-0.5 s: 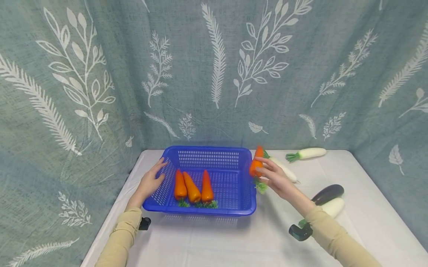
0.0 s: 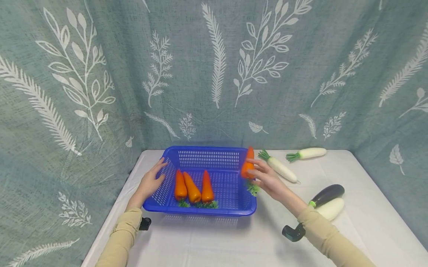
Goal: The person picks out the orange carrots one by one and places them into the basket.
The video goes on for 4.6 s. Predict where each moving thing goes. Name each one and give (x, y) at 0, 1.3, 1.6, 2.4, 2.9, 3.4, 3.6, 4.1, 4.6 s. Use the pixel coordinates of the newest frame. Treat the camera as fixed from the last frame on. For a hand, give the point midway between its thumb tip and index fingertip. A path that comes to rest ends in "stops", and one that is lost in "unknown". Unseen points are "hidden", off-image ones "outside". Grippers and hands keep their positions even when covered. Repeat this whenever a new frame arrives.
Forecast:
orange carrot with green leaves: (248, 166) (228, 168) (224, 170) (221, 173) (219, 177) (218, 183) (218, 184) stops
right hand: (238, 164) (218, 167) (215, 168) (211, 169) (208, 174) (206, 182) (206, 183) (208, 187) (210, 188)

